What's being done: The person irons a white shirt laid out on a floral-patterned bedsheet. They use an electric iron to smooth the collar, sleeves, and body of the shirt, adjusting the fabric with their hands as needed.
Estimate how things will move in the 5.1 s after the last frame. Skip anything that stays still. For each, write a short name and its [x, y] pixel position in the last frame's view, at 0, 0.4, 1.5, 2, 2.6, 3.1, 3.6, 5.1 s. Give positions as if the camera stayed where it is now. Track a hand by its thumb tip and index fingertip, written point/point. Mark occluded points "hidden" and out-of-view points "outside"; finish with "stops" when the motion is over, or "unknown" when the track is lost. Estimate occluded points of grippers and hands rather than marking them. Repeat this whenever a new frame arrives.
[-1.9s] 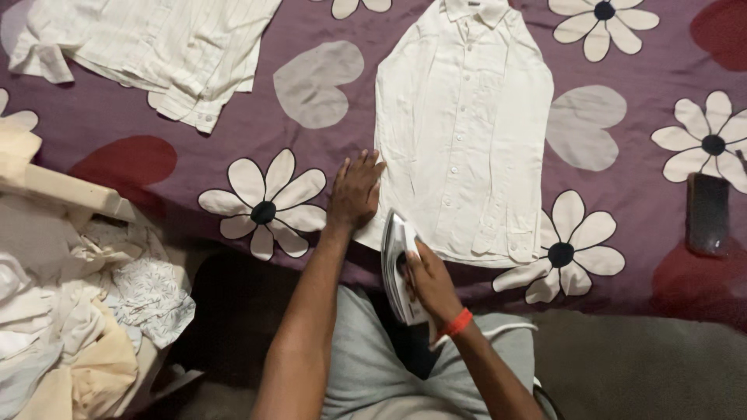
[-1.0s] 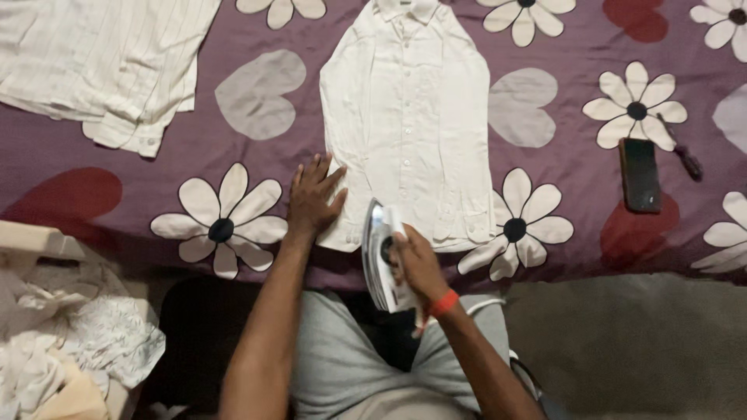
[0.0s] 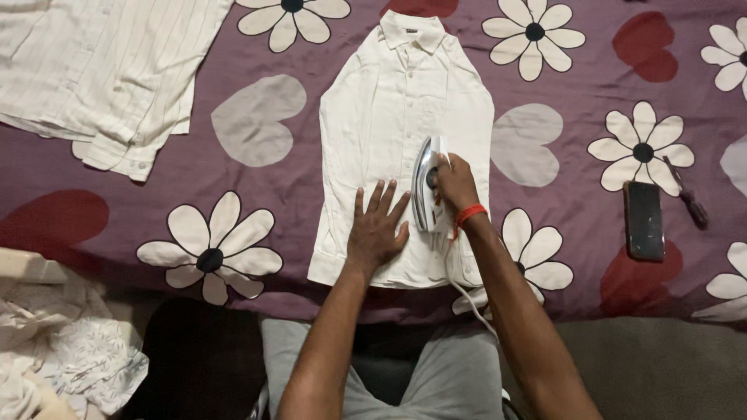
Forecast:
white and silver electric iron: [431, 184] [455, 215] [448, 175] [436, 178] [471, 150] [449, 141] [457, 149] [453, 111]
left hand: [407, 226]/[407, 190] [408, 224]/[403, 188] [404, 239]/[401, 205] [404, 242]/[402, 208] [405, 242]/[404, 207] [410, 240]/[408, 205] [405, 237]/[401, 207] [375, 141]/[364, 104]
right hand: [440, 155]/[434, 170] [463, 193]/[461, 198] [429, 165]/[459, 165] [417, 163]/[444, 166] [453, 132]/[478, 138] [430, 124]/[455, 130] [441, 132]/[465, 138] [435, 99]/[464, 102]

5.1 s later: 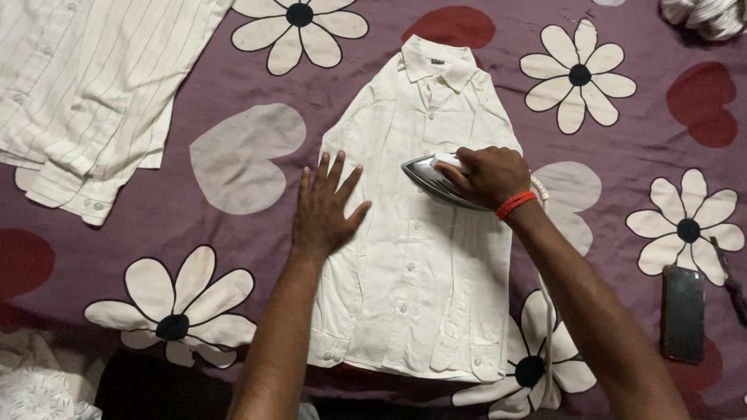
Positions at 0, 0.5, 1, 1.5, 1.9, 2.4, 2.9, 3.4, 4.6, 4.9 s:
white and silver electric iron: [456, 181] [460, 179] [493, 153] [473, 141] [472, 141] [471, 134] [516, 104] [465, 100] [457, 178] [462, 146]
right hand: [439, 167]/[469, 172] [451, 162]/[468, 157] [480, 128]/[511, 143] [462, 120]/[492, 132] [461, 120]/[487, 126] [459, 118]/[486, 123] [511, 78]/[540, 95] [451, 81]/[482, 88] [474, 149]/[467, 163] [483, 110]/[476, 126]

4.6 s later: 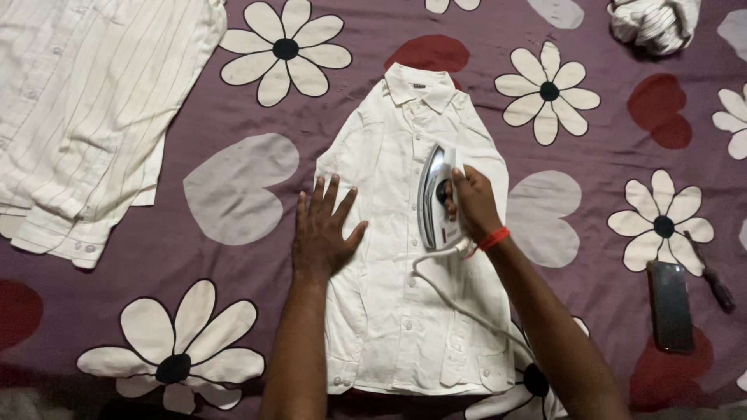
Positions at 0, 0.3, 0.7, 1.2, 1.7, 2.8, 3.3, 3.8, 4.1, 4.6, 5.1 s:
white and silver electric iron: [441, 198] [442, 168] [445, 172] [449, 160] [448, 155] [484, 184] [469, 170] [455, 185] [452, 170] [447, 173] [441, 165]
right hand: [455, 170]/[449, 184] [458, 133]/[453, 148] [463, 139]/[458, 155] [469, 124]/[461, 139] [469, 118]/[460, 131] [505, 156]/[496, 165] [487, 133]/[480, 146] [470, 145]/[464, 163] [469, 134]/[462, 152] [464, 133]/[457, 150] [464, 120]/[456, 140]

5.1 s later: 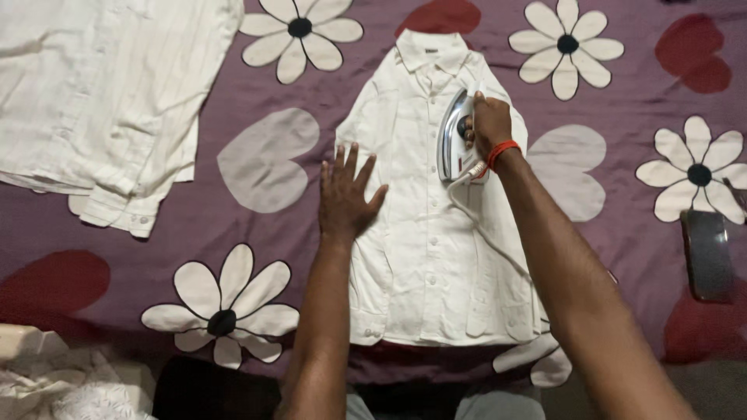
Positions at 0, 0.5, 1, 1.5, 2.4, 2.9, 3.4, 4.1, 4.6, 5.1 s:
white and silver electric iron: [460, 138] [460, 133] [465, 128] [418, 135] [395, 124] [404, 104] [389, 103] [367, 121] [408, 107] [408, 111]
left hand: [386, 187]/[372, 153] [384, 187]/[370, 151] [386, 185]/[373, 148] [353, 158]/[350, 127] [357, 132]/[354, 102] [353, 129]/[351, 103] [348, 122]/[351, 107] [342, 118]/[344, 105] [351, 129]/[349, 110] [351, 132]/[342, 110]
right hand: [479, 92]/[473, 112] [481, 85]/[474, 105] [488, 75]/[478, 92] [431, 97]/[426, 113] [408, 76]/[406, 101] [416, 51]/[411, 71] [402, 52]/[399, 71] [375, 70]/[374, 92] [421, 53]/[416, 72] [418, 60]/[415, 80]

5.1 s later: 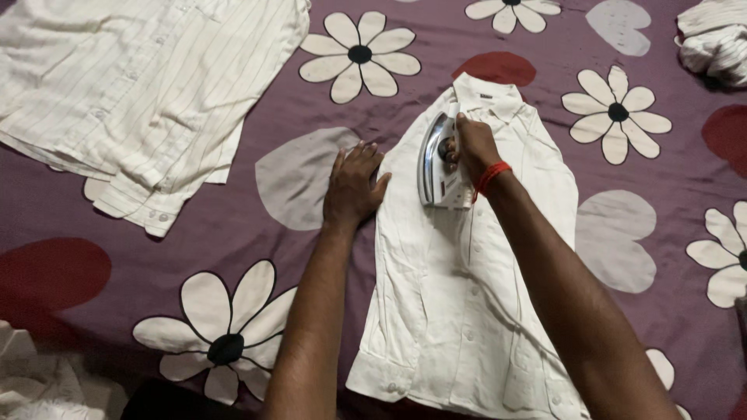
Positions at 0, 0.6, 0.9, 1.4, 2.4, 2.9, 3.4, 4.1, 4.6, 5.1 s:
white and silver electric iron: [444, 161] [438, 165] [440, 173] [444, 179] [458, 275] [469, 282] [493, 301] [412, 338] [418, 265] [422, 290]
plain white button-up shirt: [474, 249] [474, 249] [474, 249] [474, 249] [507, 277] [500, 282] [489, 273] [483, 300] stops
left hand: [387, 176]/[380, 154] [383, 178]/[376, 158] [383, 173]/[380, 154] [396, 318]/[379, 288] [388, 384]/[397, 357] [379, 385]/[390, 365] [376, 392]/[391, 366] [378, 372]/[362, 363] [381, 385]/[366, 376] [380, 368]/[372, 361]
right hand: [460, 114]/[454, 133] [458, 118]/[451, 135] [460, 127]/[452, 144] [470, 129]/[460, 145] [490, 228]/[477, 249] [502, 235]/[488, 263] [536, 255]/[519, 275] [422, 288]/[418, 309] [430, 216]/[427, 238] [430, 237]/[427, 260]

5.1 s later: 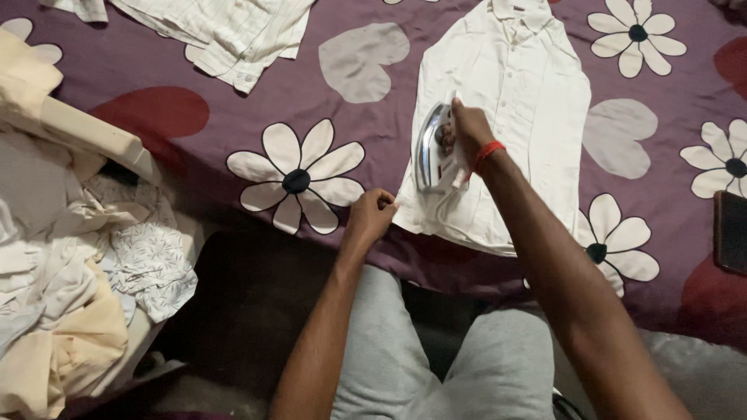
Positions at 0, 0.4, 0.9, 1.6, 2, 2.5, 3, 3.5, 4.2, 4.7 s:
white and silver electric iron: [440, 147] [426, 189] [418, 219] [412, 241] [418, 215] [422, 236] [465, 210] [463, 163] [459, 202] [444, 298]
left hand: [396, 205]/[390, 201] [393, 217]/[388, 211] [382, 231]/[385, 228] [380, 229]/[381, 231] [383, 232]/[382, 236] [385, 234]/[384, 239] [394, 242]/[384, 245] [400, 239]/[390, 242] [400, 239]/[389, 240] [393, 242]/[384, 241]
right hand: [454, 99]/[448, 120] [443, 149]/[435, 167] [436, 181]/[426, 199] [428, 216]/[418, 231] [435, 189]/[425, 206] [436, 213]/[428, 229] [488, 182]/[475, 196] [484, 130]/[477, 145] [479, 168]/[471, 184] [460, 275]/[448, 287]

